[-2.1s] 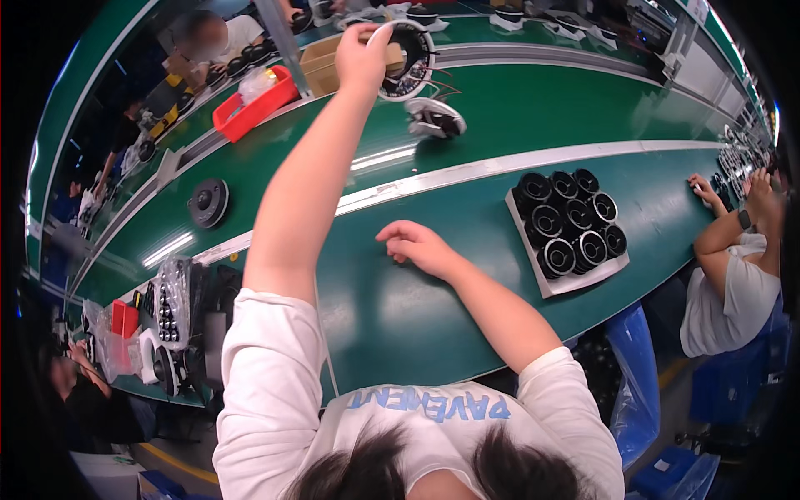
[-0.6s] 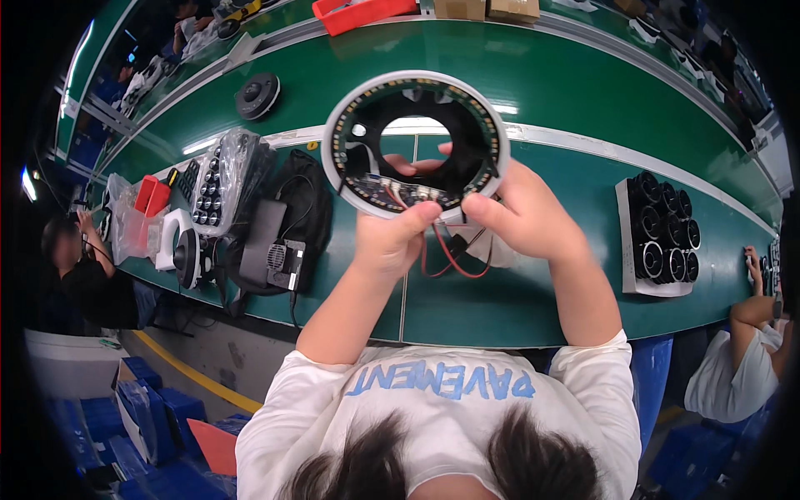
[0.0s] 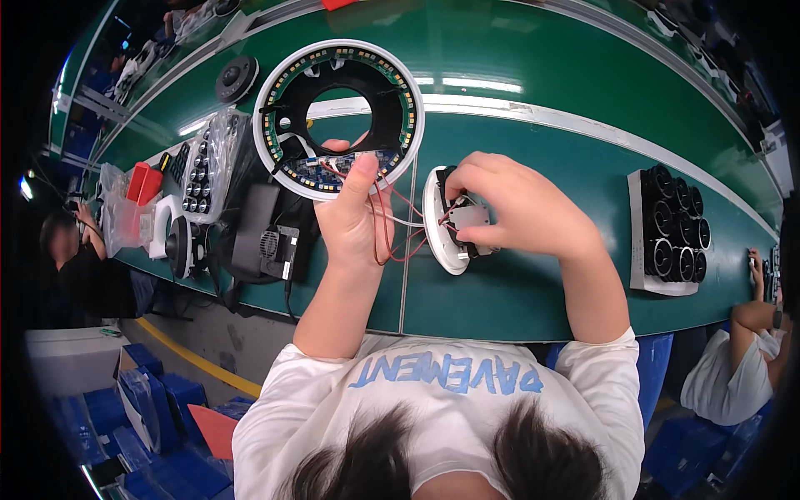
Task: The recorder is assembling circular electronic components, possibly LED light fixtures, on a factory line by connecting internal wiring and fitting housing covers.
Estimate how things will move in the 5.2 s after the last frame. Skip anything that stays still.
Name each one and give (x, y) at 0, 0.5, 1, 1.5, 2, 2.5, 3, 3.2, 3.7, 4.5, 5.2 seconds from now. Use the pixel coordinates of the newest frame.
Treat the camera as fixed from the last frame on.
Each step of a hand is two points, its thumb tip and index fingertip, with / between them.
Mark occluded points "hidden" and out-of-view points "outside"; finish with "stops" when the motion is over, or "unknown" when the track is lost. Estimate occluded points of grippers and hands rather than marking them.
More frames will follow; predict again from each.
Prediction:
round black housing with white rim and LED ring: (339, 120) (325, 125) (403, 144) (377, 143) (385, 137) (404, 137) (398, 135) (387, 128) (406, 142) (458, 161) (463, 162)
white round cover with motor and wires: (452, 220) (457, 212) (473, 226) (473, 226) (473, 226) (480, 230) (473, 237) (467, 241) (475, 231) (495, 249) (491, 258)
black plastic ring insert: (696, 200) (696, 200) (696, 200) (696, 200) (696, 200) (696, 200) (696, 200) (696, 200) (704, 206) (717, 215) (475, 166)
left hand: (365, 157)/(342, 136) (357, 159)/(328, 143) (435, 198)/(388, 160) (416, 189)/(374, 156) (410, 178)/(370, 149) (421, 185)/(391, 153) (420, 188)/(385, 142) (409, 183)/(378, 133) (413, 192)/(389, 146) (465, 224)/(437, 164) (474, 218)/(452, 159)
right hand: (470, 235)/(464, 197) (529, 200)/(532, 180) (508, 201)/(483, 159) (439, 231)/(444, 204) (460, 199)/(455, 190) (475, 190)/(466, 182) (454, 185)/(451, 174) (446, 181)/(441, 174) (677, 170)/(676, 153) (709, 211)/(732, 197) (494, 202)/(479, 184)

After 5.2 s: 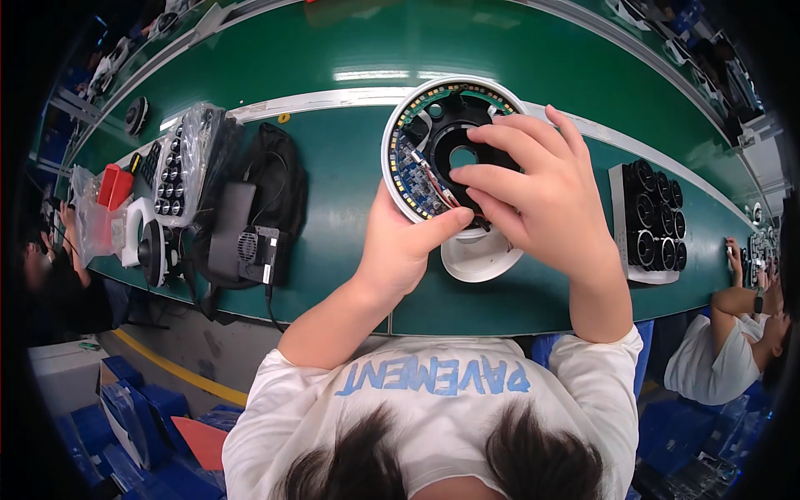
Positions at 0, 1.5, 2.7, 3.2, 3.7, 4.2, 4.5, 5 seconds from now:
round black housing with white rim and LED ring: (456, 155) (489, 197) (505, 219) (509, 221) stops
white round cover with motor and wires: (481, 252) (611, 234) (542, 254) (536, 245) (539, 240) (543, 230) stops
black plastic ring insert: (469, 160) (486, 198) (500, 215) hidden hidden hidden hidden hidden
left hand: (468, 212)/(444, 152) (493, 248)/(469, 199) (509, 280)/(475, 207) (520, 299)/(490, 206) (504, 299)/(498, 205) (505, 292)/(504, 208) (507, 295)/(506, 208) (502, 298)/(500, 212)
right hand: (488, 197)/(474, 178) (582, 255)/(600, 226) (551, 273)/(588, 228) (570, 265)/(591, 203) (577, 264)/(599, 205) (571, 248)/(586, 202) (575, 256)/(593, 203) (573, 256)/(585, 201)

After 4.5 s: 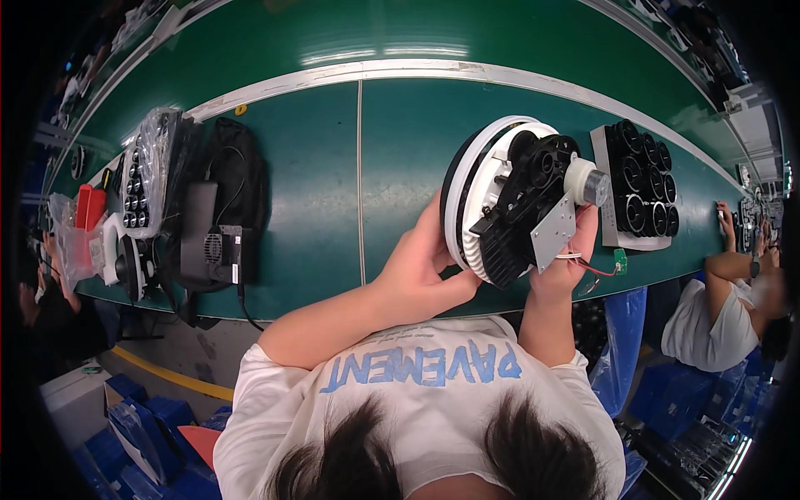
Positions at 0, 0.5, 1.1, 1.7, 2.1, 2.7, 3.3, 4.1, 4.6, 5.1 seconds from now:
round black housing with white rim and LED ring: (482, 187) (487, 188) (480, 190) (477, 190) (475, 191) (472, 190) (472, 189) (476, 192) (493, 211) (519, 202)
white round cover with motor and wires: (522, 204) (521, 204) (526, 205) (523, 203) (523, 204) (516, 201) (516, 200) (522, 204) (501, 227) (509, 198)
left hand: (483, 275)/(475, 179) (479, 277)/(470, 184) (487, 283)/(473, 186) (482, 284)/(464, 182) (482, 289)/(464, 184) (482, 283)/(462, 180) (487, 288)/(471, 184) (488, 289)/(475, 185) (451, 217)/(465, 182) (415, 176)/(460, 171)
right hand: (557, 228)/(574, 168) (555, 227)/(565, 166) (557, 226)/(573, 165) (552, 215)/(570, 155) (557, 224)/(568, 156) (556, 216)/(568, 152) (558, 218)/(571, 151) (560, 213)/(572, 155) (542, 252)/(544, 170) (538, 221)/(519, 177)

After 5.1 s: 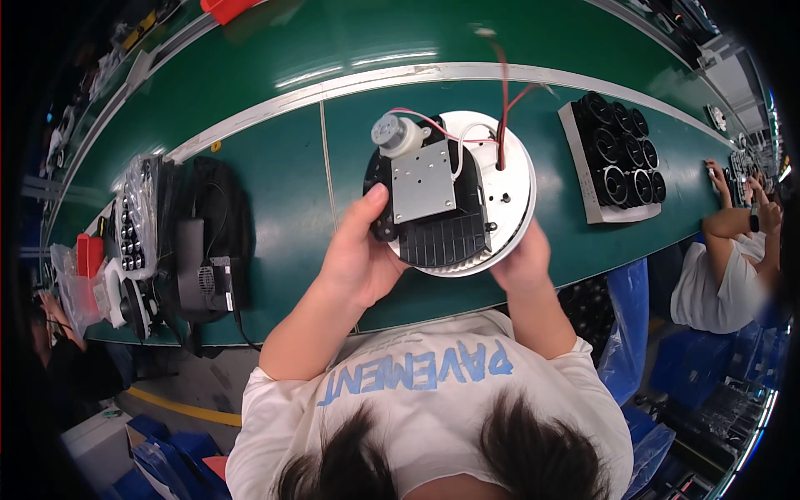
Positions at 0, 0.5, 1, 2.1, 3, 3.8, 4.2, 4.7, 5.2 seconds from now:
round black housing with white rim and LED ring: (465, 195) (497, 216) (502, 219) (400, 163) (294, 22) (276, 8) stops
white round cover with motor and wires: (448, 194) (485, 216) (495, 218) (422, 206) (320, 31) (293, 17) stops
left hand: (375, 186)/(423, 173) (402, 213)/(445, 202) (412, 220)/(438, 191) (424, 235)/(385, 154) (302, 74)/(288, 45) (423, 139)/(437, 96) (446, 141)/(446, 93) unknown
right hand: (511, 210)/(487, 169) (496, 221)/(477, 182) (487, 189)/(462, 165) (486, 168)/(465, 130) (444, 156)/(432, 150) (437, 158)/(420, 147) (525, 418)/(535, 428) outside (431, 127)/(419, 129)

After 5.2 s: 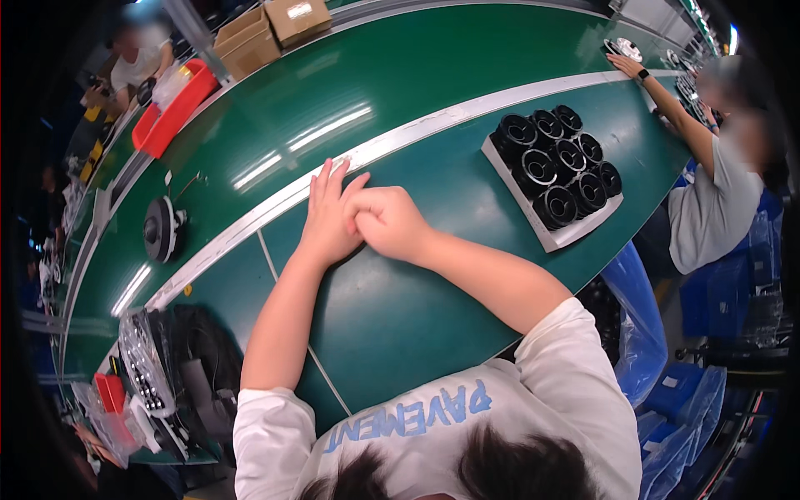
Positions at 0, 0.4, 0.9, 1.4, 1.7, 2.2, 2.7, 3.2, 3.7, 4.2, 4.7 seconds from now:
left hand: (370, 221)/(366, 176) (356, 225)/(369, 184) (345, 218)/(358, 191) stops

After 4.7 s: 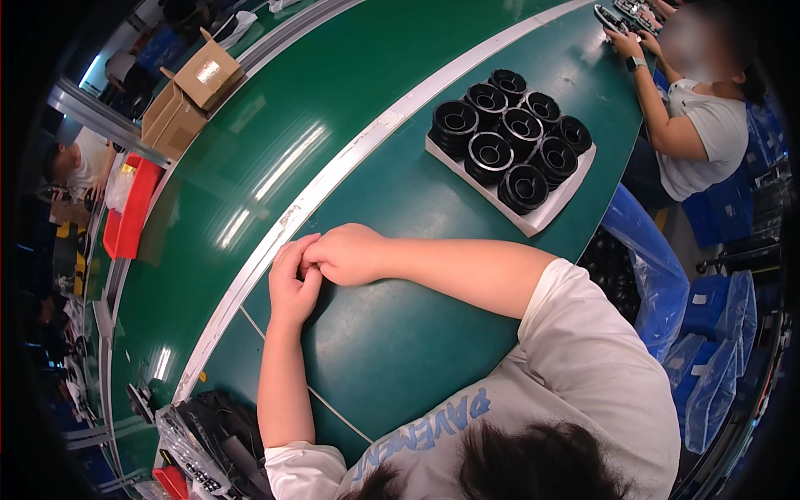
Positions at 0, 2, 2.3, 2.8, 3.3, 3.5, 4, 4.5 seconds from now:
left hand: (314, 267)/(317, 239) outside outside outside outside outside outside outside
right hand: (322, 265)/(314, 274) (339, 257)/(324, 267) stops

